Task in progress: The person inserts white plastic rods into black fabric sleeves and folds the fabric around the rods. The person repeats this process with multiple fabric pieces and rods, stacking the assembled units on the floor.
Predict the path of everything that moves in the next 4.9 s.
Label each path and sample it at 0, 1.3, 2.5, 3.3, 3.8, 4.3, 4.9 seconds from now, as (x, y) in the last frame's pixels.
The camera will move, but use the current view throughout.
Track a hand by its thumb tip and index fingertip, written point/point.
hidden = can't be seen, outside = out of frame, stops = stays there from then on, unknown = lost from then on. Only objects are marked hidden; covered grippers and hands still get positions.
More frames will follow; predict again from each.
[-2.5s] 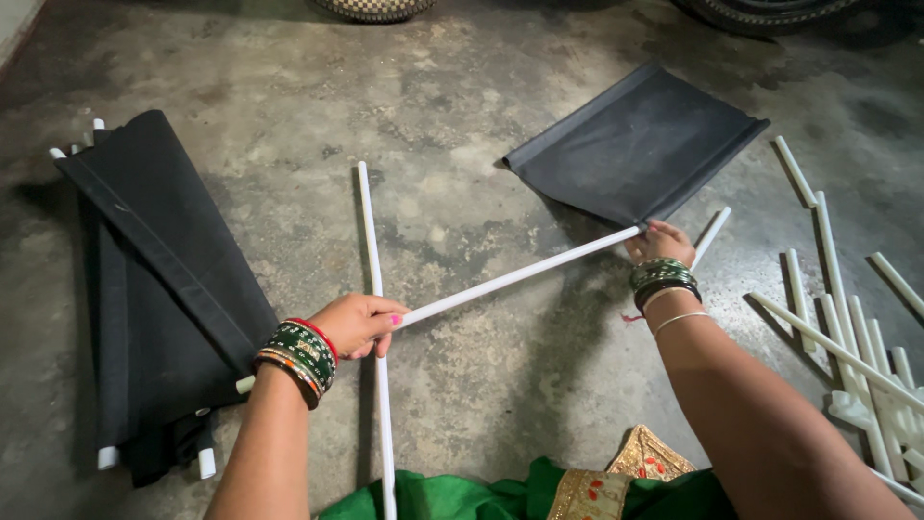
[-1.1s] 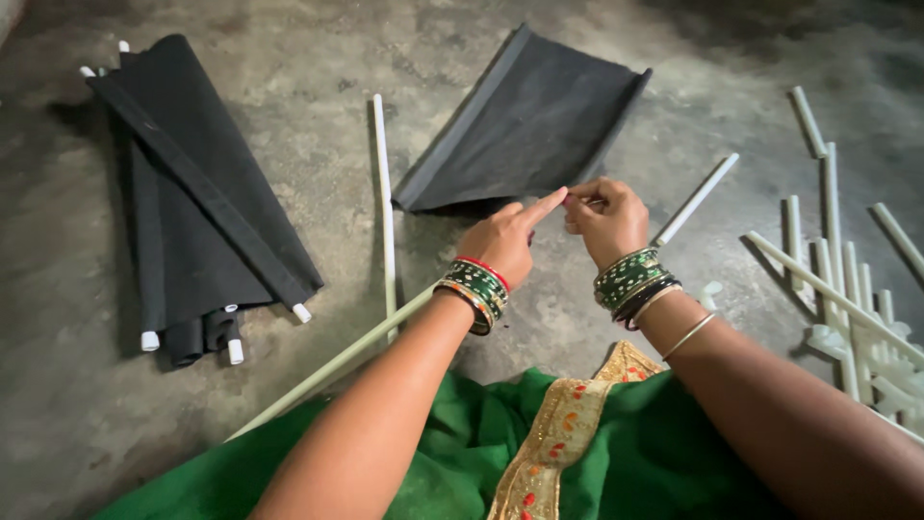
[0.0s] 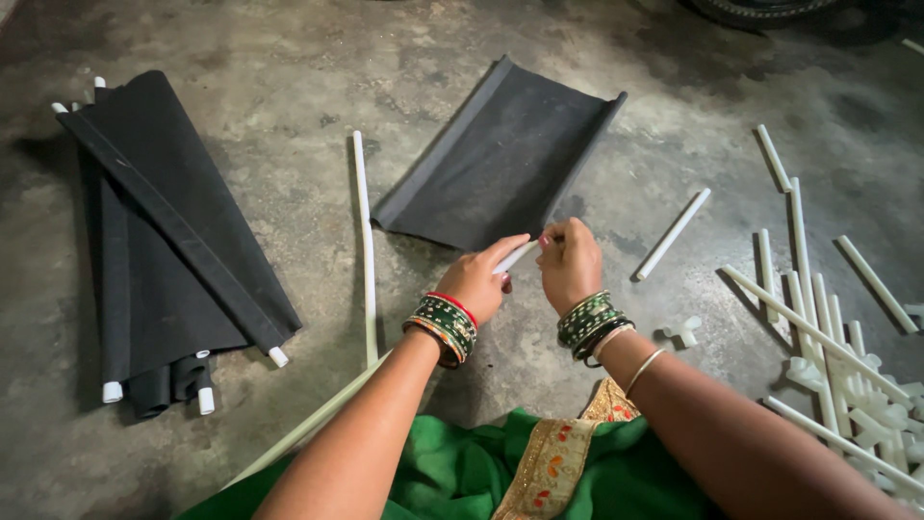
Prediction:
black fabric sheet with sleeves: (498, 156) (515, 151) (441, 114) (441, 114) (441, 114) (441, 114) (485, 127)
long white plastic rod: (378, 368) (383, 369) (318, 331) (287, 347) (307, 344) (328, 347) (322, 337)
left hand: (505, 276)/(524, 233) (491, 256)/(490, 240) (407, 246)/(399, 244) (397, 263)/(395, 264) (405, 256)/(404, 259) (410, 254)/(414, 237) (436, 253)/(440, 246)
right hand: (545, 237)/(551, 237) (505, 255)/(506, 251) (484, 232)/(476, 215) (484, 233)/(458, 217) (485, 233)/(458, 219) (478, 229)/(458, 208) (498, 193)/(506, 211)

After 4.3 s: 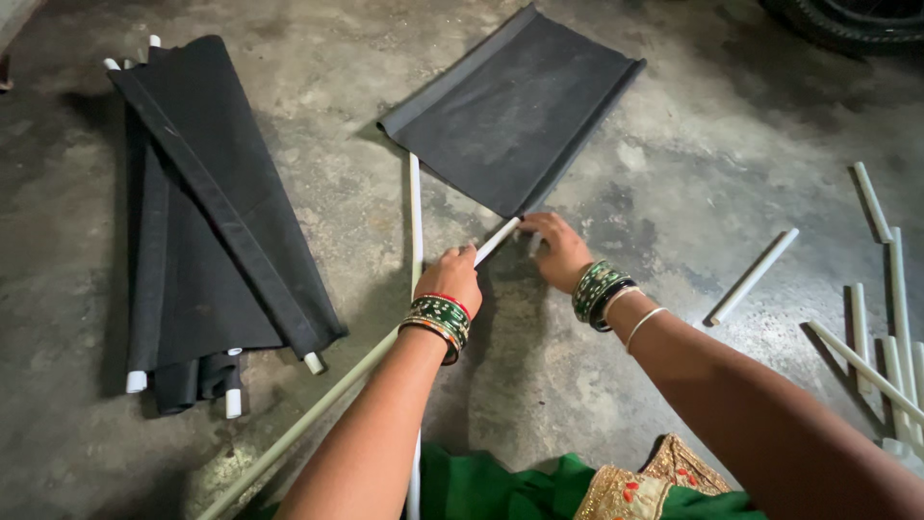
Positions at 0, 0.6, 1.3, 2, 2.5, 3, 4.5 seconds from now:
black fabric sheet with sleeves: (514, 110) (570, 134) (819, 231) (811, 244) (761, 229) (717, 252) (690, 217)
long white plastic rod: (364, 365) (360, 358) (517, 316) (535, 357) (609, 339) (666, 335) (740, 215)
left hand: (467, 271)/(472, 252) (499, 277)/(504, 270) (516, 329)/(495, 322) (514, 378)/(494, 364) (569, 365)/(550, 348) (560, 359)/(538, 350) (542, 287)/(556, 277)
right hand: (544, 250)/(524, 223) (573, 212)/(580, 234) (729, 242)/(729, 258) (732, 279)/(729, 294) (641, 286)/(637, 298) (611, 305)/(610, 322) (667, 289)/(640, 287)

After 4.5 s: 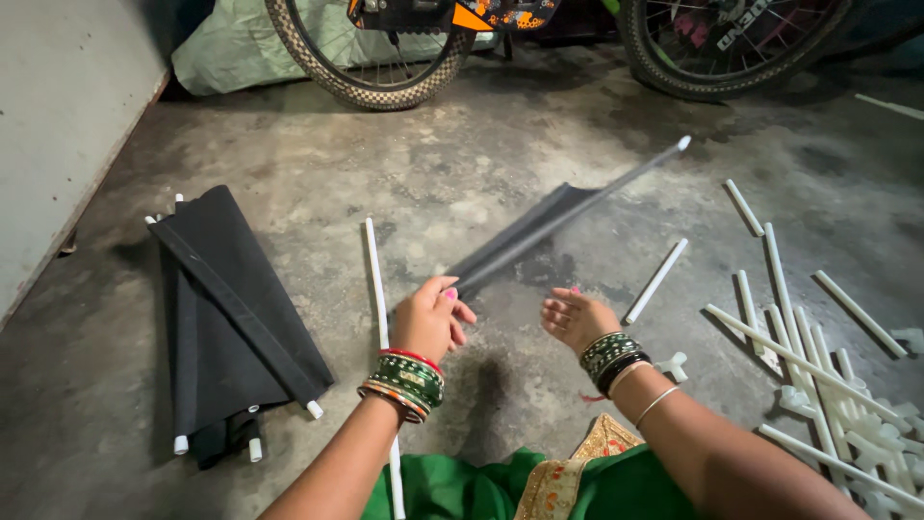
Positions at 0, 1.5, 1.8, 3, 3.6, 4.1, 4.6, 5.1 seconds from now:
black fabric sheet with sleeves: (541, 228) (554, 285) (577, 273) (563, 253) (564, 253) (559, 248) (543, 259) (544, 255)
long white plastic rod: (563, 220) (499, 253) (513, 265) hidden hidden hidden hidden hidden
long white plastic rod: (384, 354) (384, 354) (384, 354) (376, 320) (220, 381) (243, 392) (293, 404) (368, 437)
left hand: (451, 292)/(464, 286) (430, 319)/(440, 320) (419, 332)/(411, 314) (404, 310)/(408, 291) (297, 377)/(332, 353) (296, 395)/(331, 365) (343, 386)/(371, 369) (428, 396)/(443, 377)
right hand: (571, 288)/(554, 292) (628, 278)/(621, 291) (636, 286)/(631, 304) (553, 280)/(554, 287) (573, 280)/(580, 289) (559, 279)/(568, 289) (559, 283)/(555, 286) (592, 288)/(589, 295)

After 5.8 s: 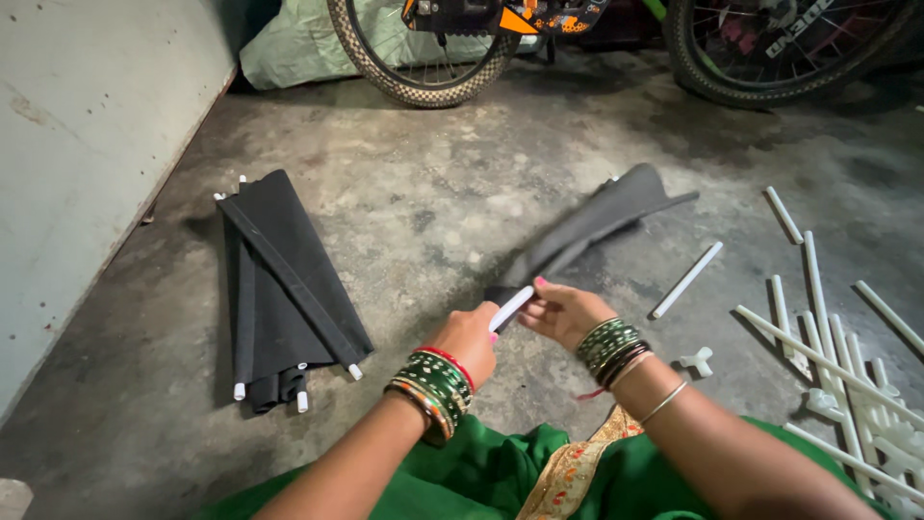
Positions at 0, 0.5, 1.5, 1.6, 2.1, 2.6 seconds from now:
black fabric sheet with sleeves: (592, 228) (608, 226) (540, 255) (540, 255) (544, 254) (551, 251)
long white plastic rod: (433, 368) (488, 335) (514, 318) (514, 318) (528, 311) (583, 280)
left hand: (488, 334)/(492, 323) (475, 357)/(475, 353) (494, 343)/(490, 300) (492, 341)/(493, 295) (515, 334)/(504, 303) (514, 323)/(499, 304)
right hand: (545, 287)/(542, 292) (579, 277)/(575, 279) (516, 320)/(512, 325) (515, 321)/(511, 325) (525, 310)/(528, 316) (547, 316)/(542, 318)

